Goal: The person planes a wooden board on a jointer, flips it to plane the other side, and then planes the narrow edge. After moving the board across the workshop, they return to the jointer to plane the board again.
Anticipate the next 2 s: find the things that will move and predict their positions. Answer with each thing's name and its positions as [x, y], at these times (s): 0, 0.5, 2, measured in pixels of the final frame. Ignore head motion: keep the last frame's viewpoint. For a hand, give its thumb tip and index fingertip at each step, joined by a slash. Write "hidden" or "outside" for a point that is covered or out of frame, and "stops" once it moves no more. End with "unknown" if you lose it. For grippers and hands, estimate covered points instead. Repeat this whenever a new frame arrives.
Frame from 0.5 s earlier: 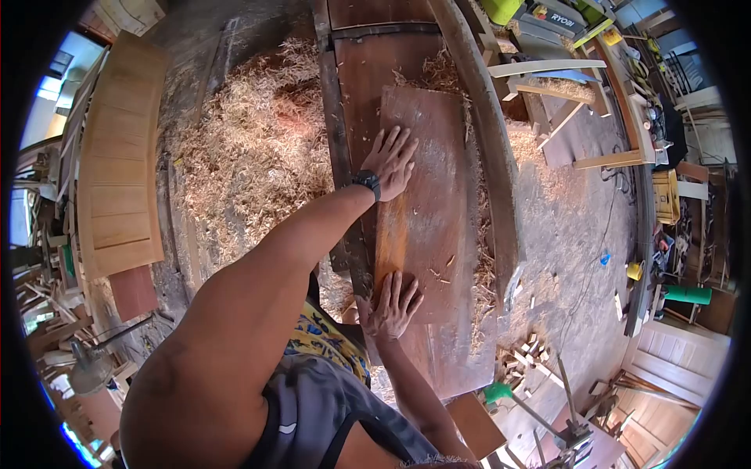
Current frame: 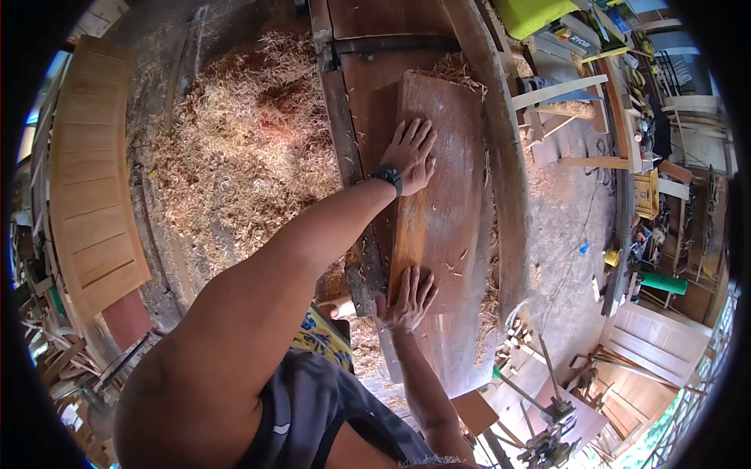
reddish-brown wooden board: [439, 190] [434, 172] [417, 138]
left hand: [432, 159]/[433, 131] [428, 132]/[421, 97] unknown
right hand: [380, 292]/[410, 270] [380, 266]/[410, 241] [367, 238]/[396, 213]

